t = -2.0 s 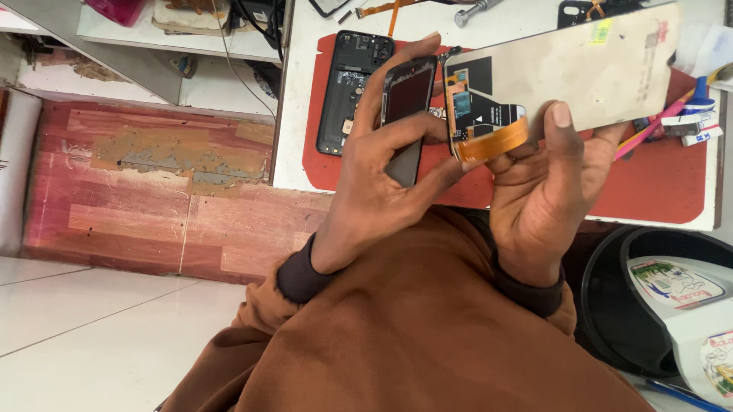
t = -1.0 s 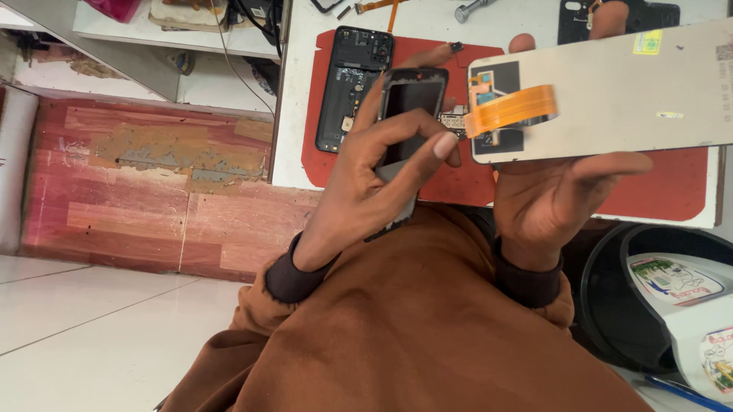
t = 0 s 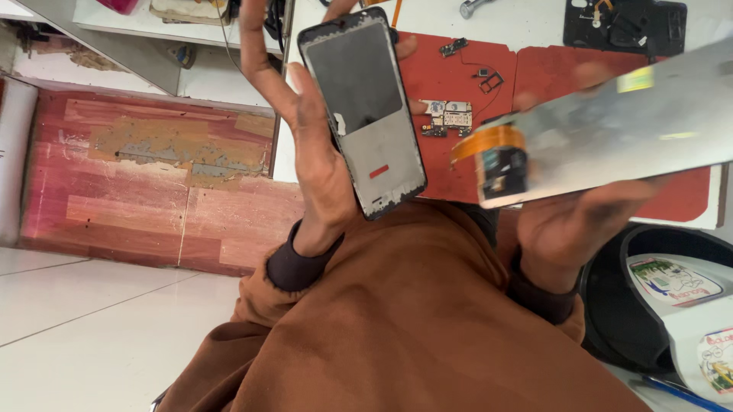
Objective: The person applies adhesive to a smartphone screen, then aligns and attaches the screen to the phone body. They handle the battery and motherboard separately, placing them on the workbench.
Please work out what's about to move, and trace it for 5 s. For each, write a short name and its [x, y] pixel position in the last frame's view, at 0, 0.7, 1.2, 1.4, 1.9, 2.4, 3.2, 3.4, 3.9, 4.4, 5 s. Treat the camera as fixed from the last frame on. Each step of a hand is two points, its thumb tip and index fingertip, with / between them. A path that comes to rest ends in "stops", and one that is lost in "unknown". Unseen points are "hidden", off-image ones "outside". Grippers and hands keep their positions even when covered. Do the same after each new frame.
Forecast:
smartphone screen panel with orange flex cable: [613, 128] [565, 130] [556, 129] [554, 129] [538, 133] [538, 134] [518, 126] [498, 128] [485, 112] [470, 118] [464, 118]
phone midframe with black rim: [363, 114] [375, 118] [361, 114] [365, 116] [354, 115] [355, 118] [380, 120] [399, 118] [410, 116] [417, 121] [420, 122]
left hand: [296, 98]/[259, 20] [299, 86]/[341, 31] [296, 105]/[327, 50] [301, 106]/[338, 56] [291, 119]/[320, 57] [300, 130]/[315, 50] [345, 111]/[345, 41] [388, 115]/[373, 48] [429, 129]/[396, 33] [437, 133]/[406, 44] [443, 138]/[410, 46]
right hand: [620, 197]/[657, 104] [493, 210]/[630, 125] [486, 199]/[652, 130] [487, 202]/[651, 134] [473, 197]/[637, 126] [470, 199]/[648, 127] [472, 198]/[561, 91] [456, 202]/[534, 92] [442, 191]/[514, 76] [435, 197]/[503, 77] [428, 199]/[493, 69]

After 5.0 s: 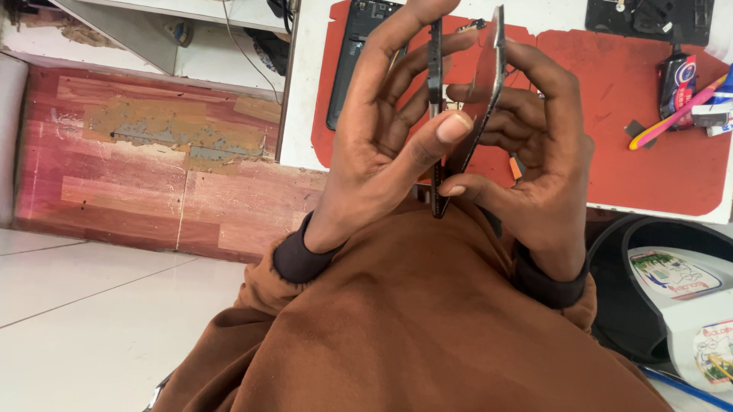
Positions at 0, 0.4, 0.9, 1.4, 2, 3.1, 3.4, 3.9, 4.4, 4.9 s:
smartphone screen panel with orange flex cable: [481, 103] [480, 98] [472, 114] [458, 132] [450, 140] [457, 123] [450, 96] [462, 103] [454, 104] [442, 95]
phone midframe with black rim: [436, 105] [446, 106] [449, 119] [443, 133] [444, 140] [453, 123] [450, 96] [462, 103] [454, 104] [442, 95]
left hand: [460, 123]/[428, 23] [472, 131]/[439, 20] [469, 192]/[451, 36] [447, 220]/[445, 60] [451, 223]/[454, 65] [426, 111]/[420, 47] [374, 82]/[366, 20] [382, 78]/[372, 15] [408, 97]/[365, 11] [395, 88]/[358, 26]
right hand: [441, 188]/[515, 51] [438, 187]/[471, 83] [439, 204]/[468, 98] [433, 195]/[470, 104] [428, 198]/[465, 104] [435, 177]/[496, 82] [562, 143]/[594, 75] [569, 123]/[556, 114] [561, 124]/[538, 118] [513, 131]/[503, 105]

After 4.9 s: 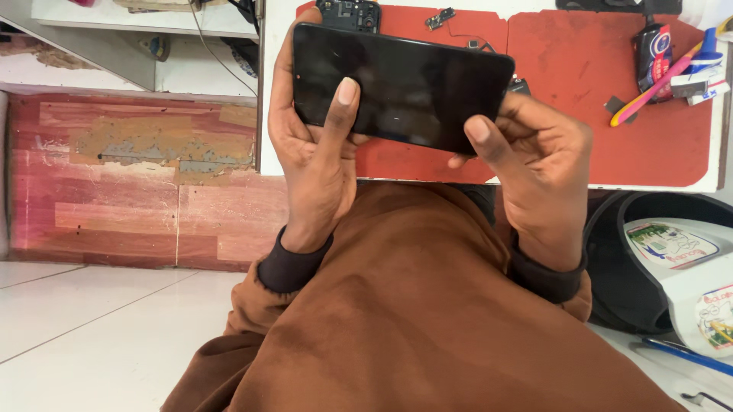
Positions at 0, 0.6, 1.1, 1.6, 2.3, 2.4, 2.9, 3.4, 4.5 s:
smartphone screen panel with orange flex cable: [401, 88] [400, 86] [414, 112] [430, 155] hidden hidden hidden hidden hidden
phone midframe with black rim: [401, 88] [400, 86] [414, 108] [427, 138] [335, 102] [339, 104] [310, 107] [345, 112] [386, 135]
phone motherboard: [436, 90] [436, 90] [436, 90] [436, 90] [436, 90] [436, 90] [436, 90] [438, 92] [485, 91]
left hand: [352, 86]/[310, 25] [350, 83]/[313, 23] [354, 112]/[340, 96] [361, 128]/[357, 132] [298, 93]/[362, 71] [301, 99]/[357, 70] [281, 97]/[328, 63] [309, 86]/[371, 43] [351, 100]/[433, 65]
right hand: [474, 120]/[465, 94] [471, 120]/[459, 97] [465, 117]/[468, 117] [477, 122]/[486, 131] [424, 169]/[461, 131] [417, 175]/[441, 147] [441, 152]/[447, 138] [431, 119]/[439, 75] [493, 94]/[502, 95]

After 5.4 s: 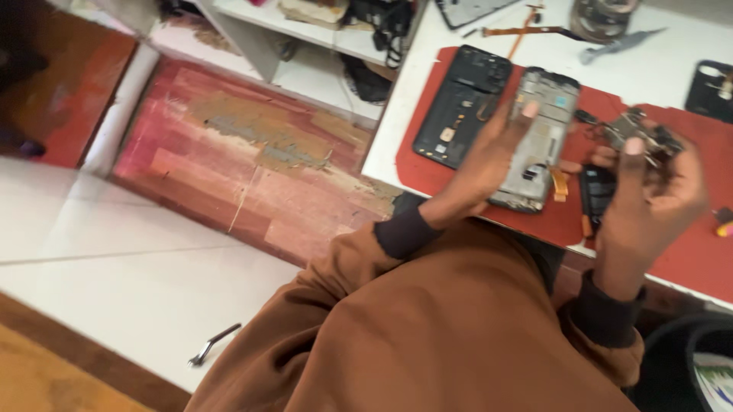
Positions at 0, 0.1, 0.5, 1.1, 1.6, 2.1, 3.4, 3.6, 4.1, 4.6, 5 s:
phone midframe with black rim: [535, 142] [538, 144] [546, 140] [545, 155] [542, 160] [546, 154] stops
phone motherboard: [641, 135] [639, 133] [634, 132] [659, 138] [691, 142] outside [656, 134] [677, 139] [673, 135] [665, 140] [660, 144]
left hand: [527, 109]/[548, 97] [533, 112]/[553, 106] [534, 113]/[546, 108] [542, 135]/[529, 90] [502, 168]/[547, 106] [497, 171]/[548, 118] [617, 131]/[629, 94] [618, 145]/[616, 129] [609, 141]/[619, 124] [612, 134]/[621, 123] [610, 133]/[617, 122]
right hand: [631, 136]/[638, 131] [629, 135]/[634, 131] [624, 137]/[629, 128] [650, 145]/[656, 136] [679, 149]/[684, 134] outside [655, 136]/[663, 128] [674, 148]/[704, 122] [671, 145]/[694, 116] [672, 146]/[685, 118] [663, 149]/[680, 119]

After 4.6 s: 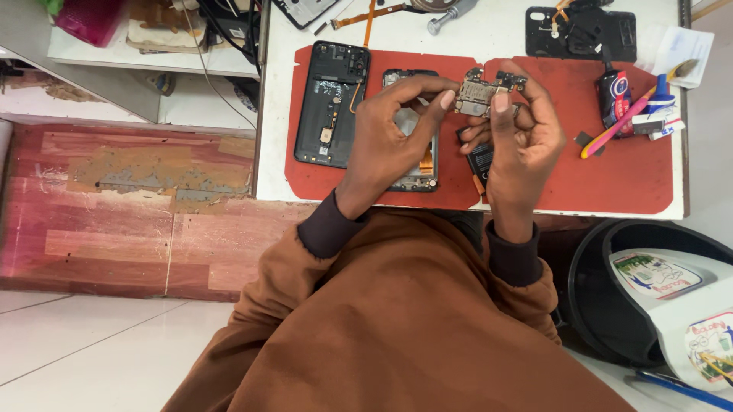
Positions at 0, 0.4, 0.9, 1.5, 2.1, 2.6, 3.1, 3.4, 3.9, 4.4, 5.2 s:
phone motherboard: [487, 94] [484, 98] [483, 99] [478, 100] [469, 100] [466, 101] [467, 109] [465, 109] [463, 111] [466, 108] [464, 105]
left hand: [448, 99]/[454, 85] [447, 97]/[450, 85] [446, 96]/[450, 84] [443, 94]/[454, 74] [456, 108]/[463, 77] [454, 104]/[457, 75] [457, 110]/[461, 75] [458, 110]/[463, 78] [458, 114]/[460, 81] [458, 112]/[459, 75] [449, 106]/[446, 70]
right hand: [501, 95]/[507, 66] [495, 100]/[503, 68] [494, 100]/[501, 67] [486, 101]/[496, 69] [456, 113]/[484, 64] [474, 107]/[480, 82] [512, 97]/[491, 94] [491, 97]/[488, 94] [484, 95]/[483, 96] [504, 99]/[498, 95] [503, 93]/[503, 79]

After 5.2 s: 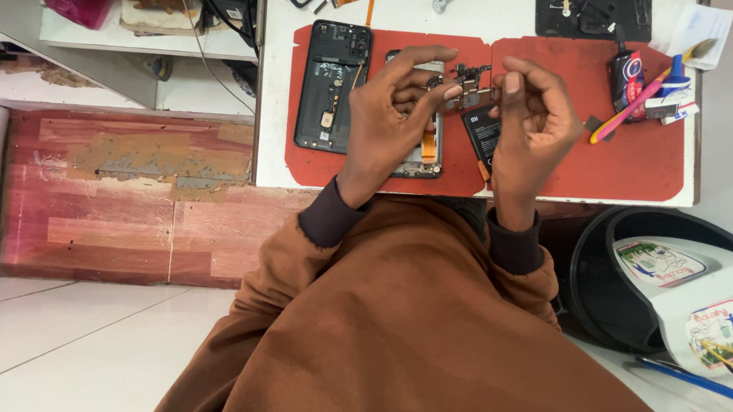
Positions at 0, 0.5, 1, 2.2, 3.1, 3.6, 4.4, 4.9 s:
phone motherboard: [470, 88] [457, 103] [464, 99] [476, 104] [468, 88] [461, 80] [461, 83] [476, 79]
left hand: [454, 90]/[452, 51] [444, 104]/[479, 60] [446, 103]/[462, 94] [454, 110]/[449, 113] [432, 105]/[447, 101] [425, 80]/[431, 74] [460, 101]/[448, 42] [443, 90]/[447, 37]
right hand: [510, 76]/[511, 62] [472, 87]/[474, 90] [482, 91]/[470, 100] [538, 70]/[509, 75] [492, 79]/[489, 97] [512, 75]/[498, 88] [498, 83]/[487, 95] [513, 74]/[501, 94]

